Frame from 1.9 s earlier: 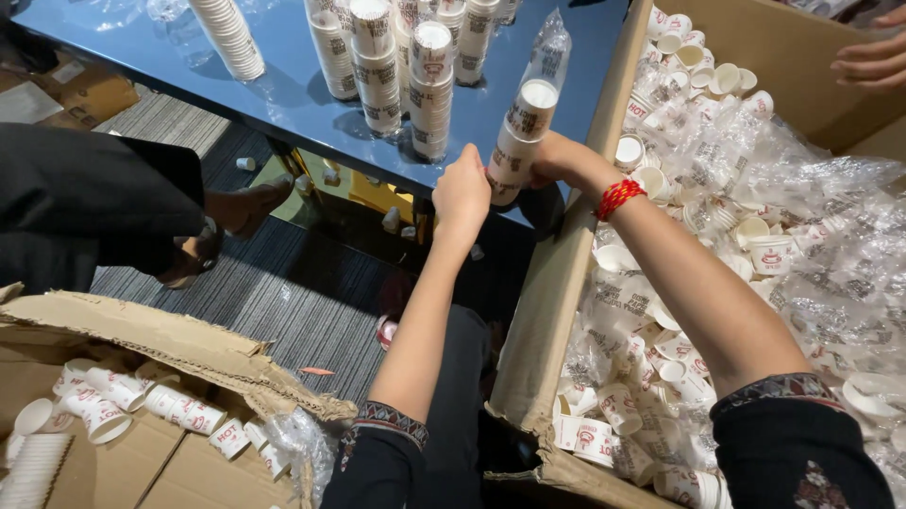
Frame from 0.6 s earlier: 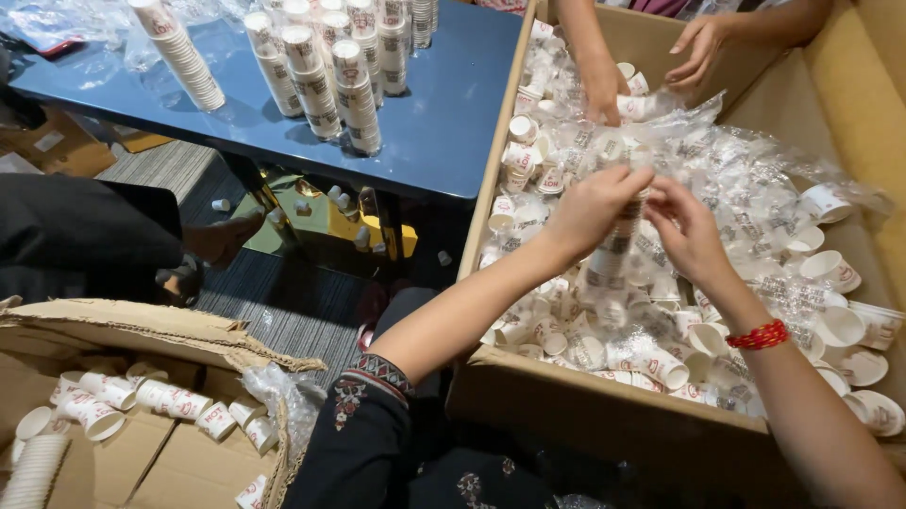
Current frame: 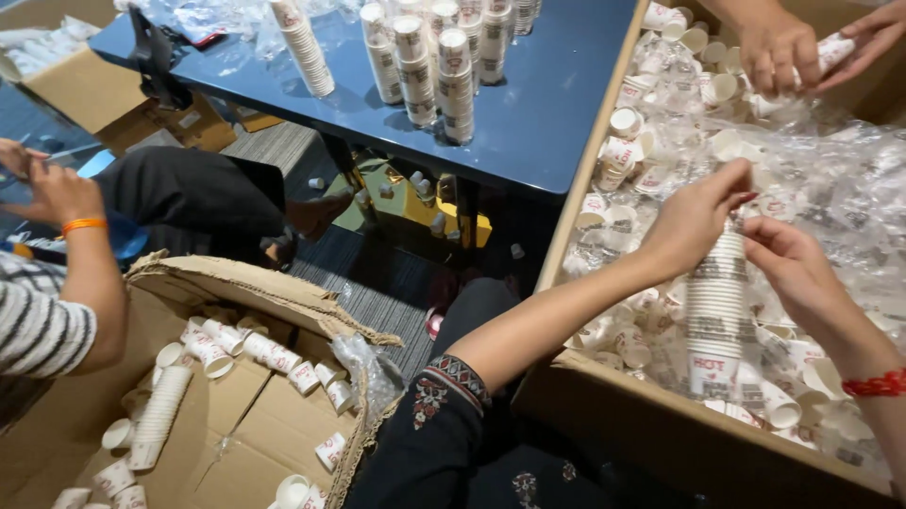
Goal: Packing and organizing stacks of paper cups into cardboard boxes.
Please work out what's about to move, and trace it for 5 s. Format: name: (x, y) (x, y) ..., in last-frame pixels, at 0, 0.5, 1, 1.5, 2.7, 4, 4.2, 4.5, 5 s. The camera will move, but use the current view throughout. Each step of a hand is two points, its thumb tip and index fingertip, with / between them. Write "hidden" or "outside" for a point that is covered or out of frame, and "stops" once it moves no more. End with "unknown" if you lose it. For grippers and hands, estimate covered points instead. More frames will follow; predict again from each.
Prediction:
paper cup stack in plastic sleeve: (716, 304) (718, 259) (752, 287) (721, 301) (799, 295) (572, 86) (479, 73) stops
left hand: (733, 195)/(735, 193) (694, 186)/(688, 183) (698, 190)/(687, 175) (746, 224)/(719, 231) (721, 234)/(725, 243) (625, 106)/(587, 74) (502, 110)/(465, 87) (490, 114)/(458, 91) (482, 123)/(447, 99)
right hand: (740, 244)/(728, 228) (738, 209)/(713, 204) (741, 212)/(723, 214) (736, 215)/(725, 217) (766, 208)/(740, 214) (711, 232)/(702, 239) (700, 234)/(688, 239) (700, 251)/(680, 256) (690, 269)/(669, 275)

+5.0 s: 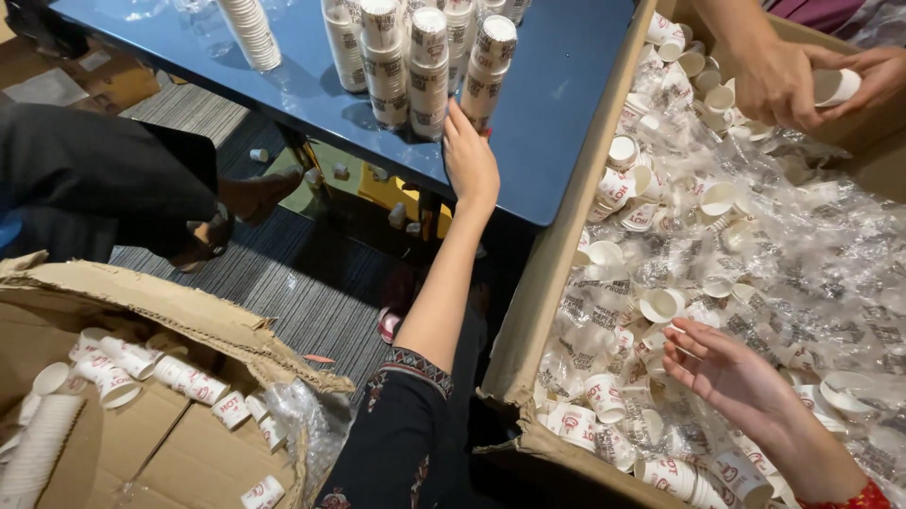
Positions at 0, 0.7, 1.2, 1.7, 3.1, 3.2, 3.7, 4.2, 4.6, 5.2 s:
paper cup stack in plastic sleeve: (486, 73) (467, 47) (457, 32) (443, 85) stops
crumpled clear plastic wrapper: hidden hidden hidden (582, 296) (582, 296) (582, 296) (879, 304) outside outside hidden
left hand: (483, 131)/(446, 100) (487, 131)/(495, 112) (476, 107)/(478, 103) (532, 147)/(555, 134) (581, 406)/(575, 393) (579, 417)/(576, 400) (579, 418)/(577, 404) (578, 414)/(581, 405) (569, 410)/(573, 396) (568, 418)/(584, 377)
right hand: (695, 326)/(669, 326) (686, 328)/(662, 323) (671, 341)/(651, 340) (596, 408)/(584, 371) (587, 367)/(597, 282) (578, 348)/(589, 283) outside/(901, 281) unknown

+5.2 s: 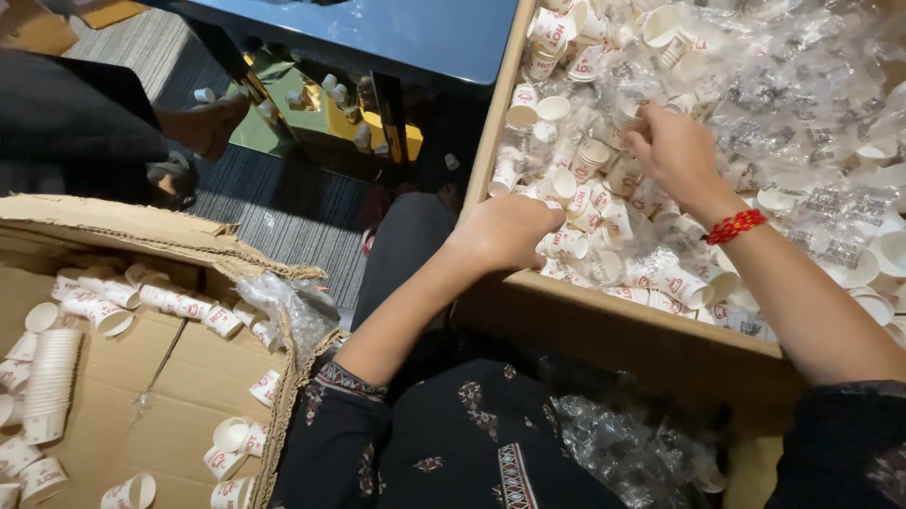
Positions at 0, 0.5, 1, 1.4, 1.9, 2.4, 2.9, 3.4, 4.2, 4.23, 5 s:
unwrapped stack of paper cups: hidden (545, 172) (557, 206) (561, 186) (564, 202) (551, 180) (570, 171) (565, 188) (569, 190) (565, 186) (557, 188)
white paper cup with red print: hidden hidden hidden hidden hidden (612, 146) (589, 151) hidden hidden hidden hidden
left hand: (537, 263)/(547, 224) (552, 215)/(559, 157) (549, 232)/(555, 182) (559, 223)/(548, 124) (555, 228)/(563, 165) (555, 217)/(548, 146) (557, 215)/(577, 126) (555, 221)/(576, 134) (570, 223)/(576, 145) (569, 221)/(571, 144) (570, 219)/(553, 147)
right hand: (628, 136)/(641, 131) (553, 199)/(549, 160) (587, 193)/(577, 178) (590, 158)/(575, 133) (571, 208)/(564, 186) (587, 163)/(583, 157) (590, 185)/(583, 180) (614, 139)/(588, 132) (598, 141)/(598, 117) (588, 147)/(598, 118) (579, 170)/(570, 173)

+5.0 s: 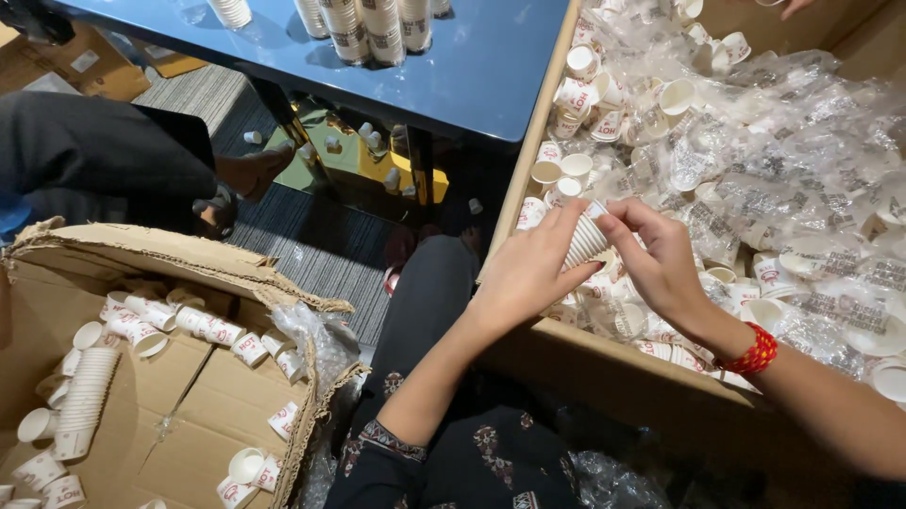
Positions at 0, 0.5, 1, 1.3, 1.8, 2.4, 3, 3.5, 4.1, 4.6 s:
unwrapped stack of paper cups: (585, 238) (589, 241) (593, 244) (588, 249) (576, 244) (570, 258) (573, 252) (572, 249) (583, 248) (583, 233)
few nested paper cups: hidden hidden hidden hidden hidden hidden (630, 206) (606, 219) hidden hidden
left hand: (597, 267)/(582, 201) (598, 274)/(589, 201) (600, 278)/(601, 206) (607, 274)/(601, 215) (586, 278)/(591, 242) (574, 276)/(571, 225) (581, 274)/(578, 201) (584, 269)/(577, 183) (583, 274)/(599, 208) (581, 271)/(579, 192)
right hand: (606, 222)/(597, 224) (616, 223)/(606, 243) (614, 227)/(607, 242) (624, 205)/(616, 214) (627, 276)/(619, 249) (552, 306)/(554, 295) (636, 160)/(602, 181) (624, 185)/(585, 213) (576, 253)/(567, 244) (615, 203)/(603, 207)

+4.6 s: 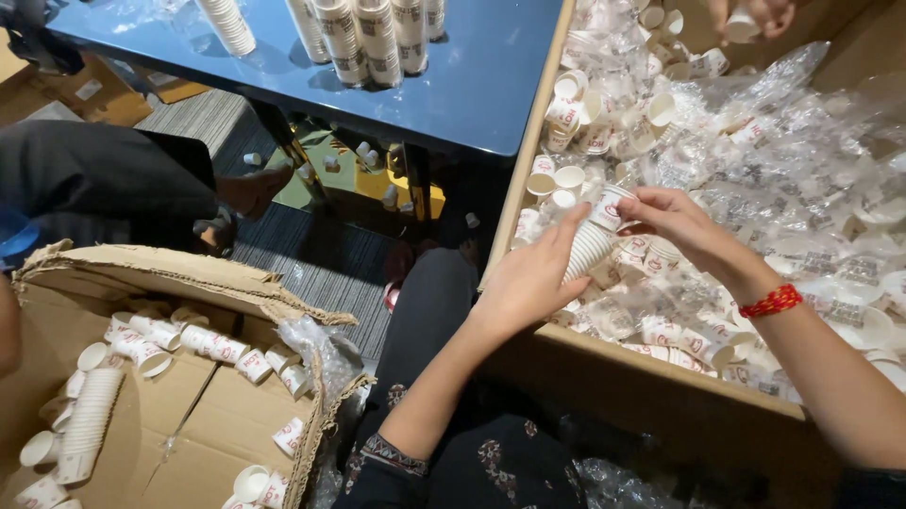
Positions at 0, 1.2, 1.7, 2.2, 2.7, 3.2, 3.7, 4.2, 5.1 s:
unwrapped stack of paper cups: (587, 246) (591, 255) (607, 238) (597, 246) (601, 255) (591, 255) (608, 243) (609, 248) (613, 231)
pair of printed paper cups: hidden hidden hidden hidden hidden hidden (682, 229) (657, 249) hidden
left hand: (586, 283)/(582, 206) (585, 280)/(604, 213) (590, 284)/(595, 194) (587, 279)/(602, 199) (599, 289)/(616, 220) (576, 286)/(600, 214) (593, 276)/(621, 205) (588, 285)/(632, 206) (592, 267)/(632, 184)
right hand: (617, 215)/(605, 220) (609, 300)/(609, 291) (629, 214)/(614, 201) (614, 220)/(584, 199) (601, 282)/(601, 281) (596, 260)/(586, 256) (681, 209)/(625, 220) (628, 239)/(615, 236) (685, 159)/(620, 144)

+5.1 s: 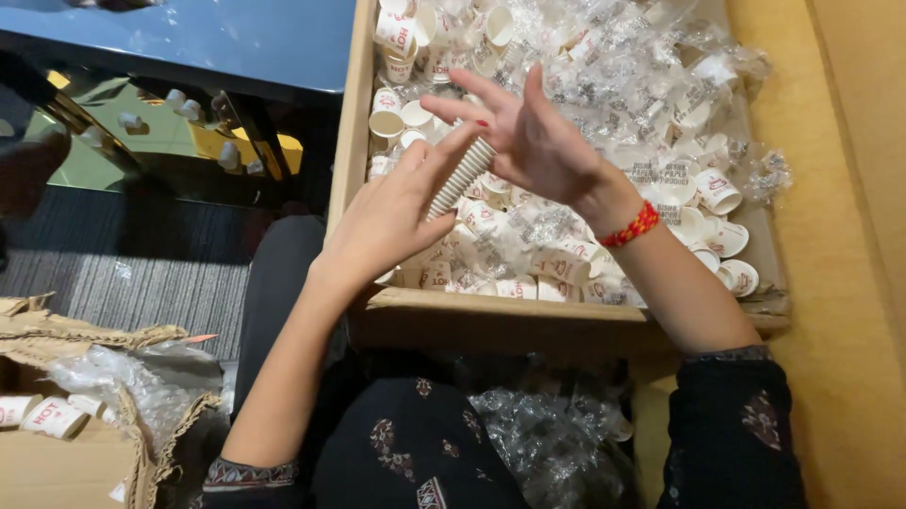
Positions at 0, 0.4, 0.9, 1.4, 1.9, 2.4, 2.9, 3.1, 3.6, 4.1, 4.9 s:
unwrapped stack of paper cups: (460, 177) (456, 178) (453, 171) (445, 152) (449, 161) (445, 148) (311, 59) outside outside stops
clear printed plastic sleeve: hidden hidden hidden hidden hidden hidden hidden hidden (484, 168) (453, 104) (389, 168)
left hand: (448, 219)/(470, 119) (447, 222)/(466, 126) (443, 217)/(456, 120) (446, 201)/(444, 100) (447, 208)/(441, 102) (449, 201)/(428, 90) (283, 15)/(306, 6) outside (279, 15)/(353, 17) (446, 222)/(439, 182) (336, 125)/(303, 68)
right hand: (519, 83)/(454, 70) (457, 233)/(457, 218) (486, 114)/(475, 103) (459, 168)/(445, 137) (504, 78)/(503, 74) (483, 146)/(472, 135) (489, 196)/(485, 170) (494, 207)/(488, 182) (499, 201)/(496, 189) (457, 21)/outside (418, 93)/(405, 66)

